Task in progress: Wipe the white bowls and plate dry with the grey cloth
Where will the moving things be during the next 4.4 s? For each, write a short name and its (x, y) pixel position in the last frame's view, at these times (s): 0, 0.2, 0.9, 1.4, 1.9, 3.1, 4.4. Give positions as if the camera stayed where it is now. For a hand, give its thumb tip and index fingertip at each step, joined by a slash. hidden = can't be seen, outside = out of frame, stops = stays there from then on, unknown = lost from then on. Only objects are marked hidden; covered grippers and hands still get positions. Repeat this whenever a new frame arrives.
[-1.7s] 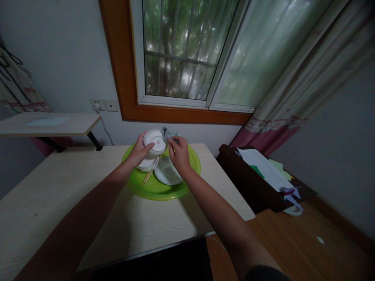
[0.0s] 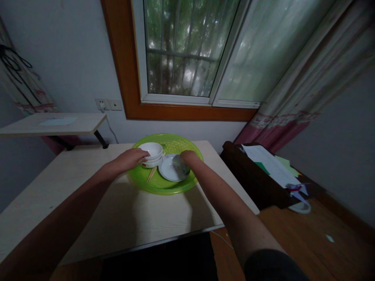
grey cloth: (180, 166) (180, 166) (186, 166) (195, 158) (197, 153) (160, 141) (157, 148)
white patterned plate: (174, 168) (173, 170) (170, 172) (180, 158) (177, 150) (161, 144) (156, 141)
left hand: (146, 160)/(149, 159) (148, 165)/(150, 162) (150, 163)/(150, 164) (154, 162)/(154, 161) (153, 141)/(157, 146) (151, 133)/(154, 138) (143, 131)/(146, 137)
right hand: (181, 161)/(183, 159) (181, 162)/(184, 160) (185, 163)/(188, 164) (193, 150)/(197, 153) (195, 144)/(195, 150) (162, 144)/(159, 143) (159, 149)/(163, 150)

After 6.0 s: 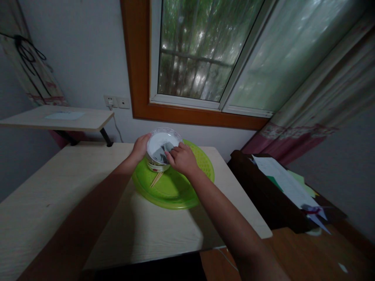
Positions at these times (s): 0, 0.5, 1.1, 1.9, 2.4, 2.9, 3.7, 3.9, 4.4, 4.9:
grey cloth: (163, 152) (159, 151) (175, 139) (155, 151) (164, 143) (174, 147) (160, 147) (166, 137) (175, 146) (155, 149)
white patterned plate: (164, 147) (166, 147) (167, 152) (167, 149) (168, 154) (166, 148) (170, 151) (170, 154) (165, 147) (169, 149)
left hand: (152, 133)/(155, 139) (152, 134)/(154, 140) (157, 136)/(159, 142) (154, 135)/(155, 142) (160, 139)/(163, 142) (153, 134)/(157, 139) (158, 138)/(161, 142) (159, 138)/(162, 141) (152, 134)/(155, 139) (153, 136)/(157, 140)
right hand: (165, 153)/(171, 157) (163, 161)/(162, 160) (171, 148)/(174, 144) (157, 164)/(154, 158) (164, 152)/(165, 144) (176, 155)/(176, 152) (158, 158)/(156, 150) (163, 152)/(163, 144) (171, 148)/(176, 152) (159, 159)/(155, 157)

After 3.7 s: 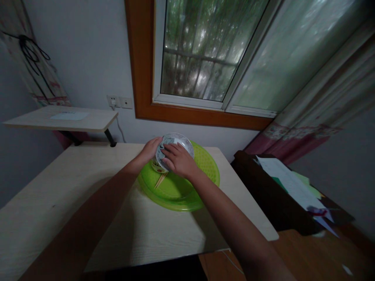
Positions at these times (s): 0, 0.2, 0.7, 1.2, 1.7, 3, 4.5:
grey cloth: (165, 148) (171, 138) (180, 146) (160, 150) (175, 137) (162, 148) (165, 144)
right hand: (163, 160)/(161, 151) (168, 153)/(167, 145) (176, 149)/(180, 153) (165, 161)/(160, 158) (172, 151)/(172, 143) (163, 161)/(159, 154) (167, 153)/(164, 146)

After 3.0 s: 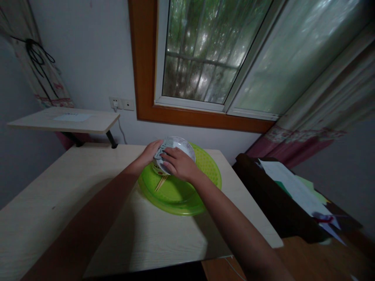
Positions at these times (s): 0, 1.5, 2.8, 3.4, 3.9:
grey cloth: (163, 151) (166, 146) (162, 150) (177, 147) (175, 145)
right hand: (164, 164)/(159, 156) (168, 156)/(165, 148) (165, 159)/(162, 151) (180, 153)/(181, 152) (176, 155)/(173, 148)

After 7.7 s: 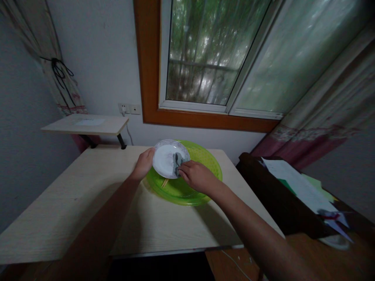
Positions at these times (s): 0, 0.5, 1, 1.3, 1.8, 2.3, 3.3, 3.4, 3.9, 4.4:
grey cloth: (178, 162) (161, 161) (177, 153) (179, 168) (162, 155) (181, 156) (181, 154) (182, 156) (163, 157) (179, 149)
right hand: (179, 172)/(180, 174) (162, 174)/(156, 169) (178, 161)/(177, 158) (179, 175)/(181, 176) (164, 164)/(161, 156) (178, 164)/(180, 164) (182, 157)/(183, 158) (183, 162)/(185, 164) (165, 168)/(159, 164) (182, 156)/(179, 154)

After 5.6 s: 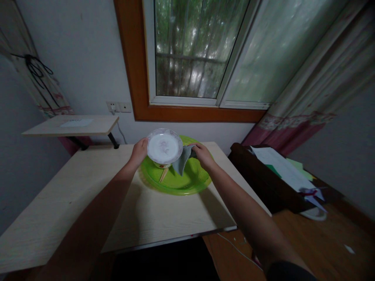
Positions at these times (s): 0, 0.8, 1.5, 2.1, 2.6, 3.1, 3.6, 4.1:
grey cloth: (183, 159) (184, 162) (186, 141) (195, 145) (176, 146) (176, 143) (176, 152) (161, 153)
white patterned plate: (164, 147) (175, 145) (176, 159) (168, 149) (168, 148) (169, 152) (166, 144) (166, 143)
left hand: (147, 138)/(151, 142) (159, 139)/(160, 143) (169, 144)/(169, 147) (156, 143)/(156, 142) (156, 141)/(155, 140) (158, 142)/(159, 140) (152, 140)/(151, 134) (152, 140)/(152, 133)
right hand: (192, 148)/(188, 146) (185, 144)/(186, 142) (178, 144)/(180, 145) (197, 129)/(193, 134) (176, 146)/(175, 142) (173, 151)/(171, 142) (173, 157)/(174, 158) (160, 164)/(156, 156)

